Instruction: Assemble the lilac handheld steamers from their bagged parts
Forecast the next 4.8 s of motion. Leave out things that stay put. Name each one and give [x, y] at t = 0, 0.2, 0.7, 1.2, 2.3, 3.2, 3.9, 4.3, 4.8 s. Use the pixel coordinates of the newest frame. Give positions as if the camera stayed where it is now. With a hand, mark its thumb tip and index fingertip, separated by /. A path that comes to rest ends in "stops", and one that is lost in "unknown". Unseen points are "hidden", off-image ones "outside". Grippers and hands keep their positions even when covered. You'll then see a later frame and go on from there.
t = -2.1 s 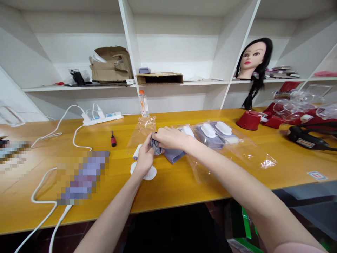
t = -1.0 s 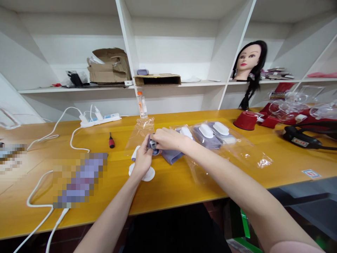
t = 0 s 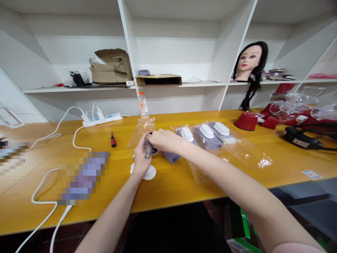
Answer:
lilac end cap: [152, 144] [152, 145] [152, 141] [155, 143] [157, 142] [158, 145] [161, 144] [158, 143] [152, 140]
metal coil spring: [150, 141] [149, 141] [152, 141] [154, 137] [161, 145] [159, 148] [166, 145] [159, 139] [146, 130]
left hand: [152, 144]/[151, 132] [151, 142]/[151, 131] [153, 143]/[153, 132] [155, 145]/[157, 134] [157, 148]/[154, 132] [161, 148]/[162, 138] [164, 151]/[160, 133] [160, 149]/[158, 135] [149, 141]/[152, 135]

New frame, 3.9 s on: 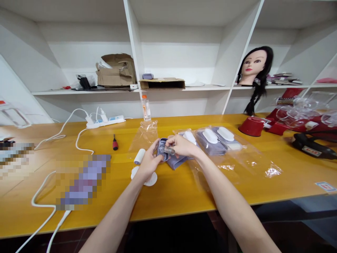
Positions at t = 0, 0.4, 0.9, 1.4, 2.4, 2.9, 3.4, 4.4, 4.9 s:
lilac end cap: [163, 149] [159, 147] [154, 145] [148, 144] [146, 143] [120, 138] [123, 133] [150, 142] [151, 143]
metal coil spring: [168, 150] [160, 144] [148, 134] [148, 127] [157, 126] [139, 129] [145, 134] hidden hidden
lilac perforated body shell: [176, 160] [176, 160] [176, 160] [167, 154] [181, 129] [177, 139] [180, 148] [171, 154] [172, 155]
left hand: [165, 156]/[161, 138] [161, 154]/[160, 139] [150, 146]/[154, 139] [144, 143]/[147, 140] [141, 142]/[144, 139] [121, 137]/[120, 135] [122, 133]/[122, 134] [151, 142]/[151, 135] [152, 143]/[153, 137]
right hand: [168, 151]/[169, 154] [164, 148]/[160, 145] [169, 139]/[166, 133] [160, 158]/[167, 145] [189, 123]/[185, 123] [180, 128]/[171, 130] [180, 143]/[173, 136] [170, 148]/[163, 142] [171, 148]/[163, 143]

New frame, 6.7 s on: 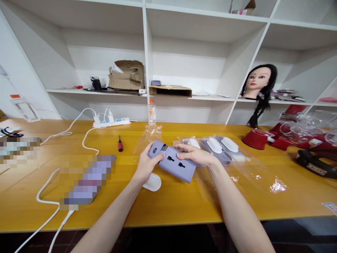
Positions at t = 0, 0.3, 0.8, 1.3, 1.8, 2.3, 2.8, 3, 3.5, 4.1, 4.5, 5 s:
lilac end cap: [156, 149] [157, 150] [158, 152] [159, 152] [154, 153] [155, 155] [153, 159] [154, 159] [155, 158] [162, 161] stops
lilac perforated body shell: [178, 164] [178, 164] [177, 164] [178, 165] [178, 163] [176, 147] [173, 151] [173, 151] [174, 151] [181, 150] stops
left hand: [164, 153]/[159, 142] [164, 152]/[159, 141] [167, 157]/[158, 140] [167, 158]/[161, 143] [156, 149]/[162, 146] [144, 141]/[156, 143] [145, 146]/[155, 149] [146, 148]/[154, 150] [147, 145]/[155, 149] [165, 162]/[164, 151] [165, 161]/[164, 150] [169, 167]/[165, 150]
right hand: [176, 156]/[171, 150] [176, 156]/[171, 149] [173, 154]/[170, 147] [173, 156]/[171, 148] [176, 147]/[170, 154] [180, 143]/[178, 139] [178, 149]/[176, 145] [177, 150]/[176, 146] [177, 148]/[176, 146] [184, 147]/[182, 144] [185, 146]/[182, 143] [187, 145]/[184, 142]

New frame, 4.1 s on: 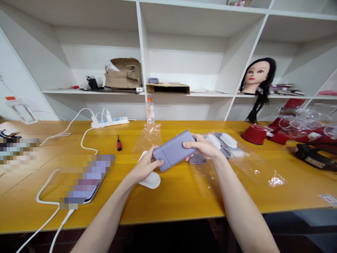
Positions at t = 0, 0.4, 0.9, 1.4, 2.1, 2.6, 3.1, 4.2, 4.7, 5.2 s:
lilac end cap: [161, 159] [161, 159] [163, 159] [152, 156] [153, 154] [155, 166] [168, 157] [172, 154] [169, 162] [132, 148]
lilac perforated body shell: [179, 148] [180, 147] [182, 147] [174, 147] [173, 146] [174, 145] [175, 136] [181, 136] [176, 140] [114, 128]
left hand: [164, 160]/[163, 149] [163, 159]/[162, 148] [168, 164]/[163, 147] [167, 161]/[152, 145] [151, 144]/[152, 143] [161, 147]/[167, 152] [168, 156]/[161, 143] [161, 151]/[159, 143] [168, 160]/[167, 146] [120, 137]/[122, 134]
right hand: [182, 144]/[181, 141] [183, 143]/[181, 141] [184, 142]/[182, 140] [177, 144]/[177, 143] [175, 140]/[175, 139] [189, 149]/[178, 131] [174, 139]/[175, 134] [181, 138]/[175, 136] unknown

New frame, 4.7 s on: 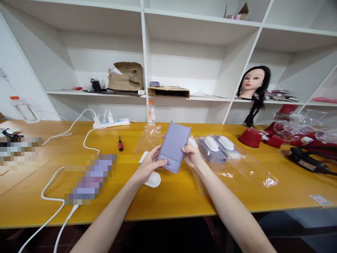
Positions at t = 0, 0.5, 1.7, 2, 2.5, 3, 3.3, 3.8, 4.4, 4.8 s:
lilac end cap: [169, 162] [134, 148] [145, 156] [137, 156] [138, 155] [143, 167] [145, 167] [145, 164] [144, 157] [152, 188]
lilac perforated body shell: [176, 141] [119, 129] [144, 137] [137, 136] [136, 138] [140, 143] [141, 142] [141, 141] [135, 140] [165, 167]
white oval brush head: [151, 179] [148, 177] [158, 175] [159, 175] [161, 175] [161, 175] [161, 175] [161, 175] [166, 155] [183, 143]
left hand: [168, 160]/[167, 147] [124, 137]/[125, 135] [142, 143]/[151, 138] [135, 143]/[144, 136] [126, 141]/[140, 134] [129, 142]/[145, 133] [131, 142]/[148, 133] [130, 141]/[146, 133] [129, 139]/[140, 132] [160, 159]/[171, 164]

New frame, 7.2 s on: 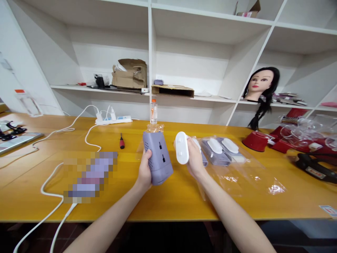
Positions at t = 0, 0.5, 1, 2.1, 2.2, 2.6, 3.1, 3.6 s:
lilac end cap: [162, 174] [163, 179] [164, 180] [165, 186] [165, 186] [168, 187] [170, 189] [165, 188]
lilac perforated body shell: [157, 152] [157, 154] [158, 155] [162, 159] [161, 159] [163, 160] [164, 161] [161, 161]
white oval brush head: [182, 148] [181, 151] [179, 154] [170, 159] [170, 159] [172, 157] [173, 157] [169, 156]
left hand: [150, 148]/[155, 145] [150, 150]/[155, 145] [151, 151]/[156, 145] [159, 155]/[161, 146] [160, 155]/[161, 145] [161, 157]/[161, 147] [164, 160]/[163, 147] [160, 155]/[160, 145]

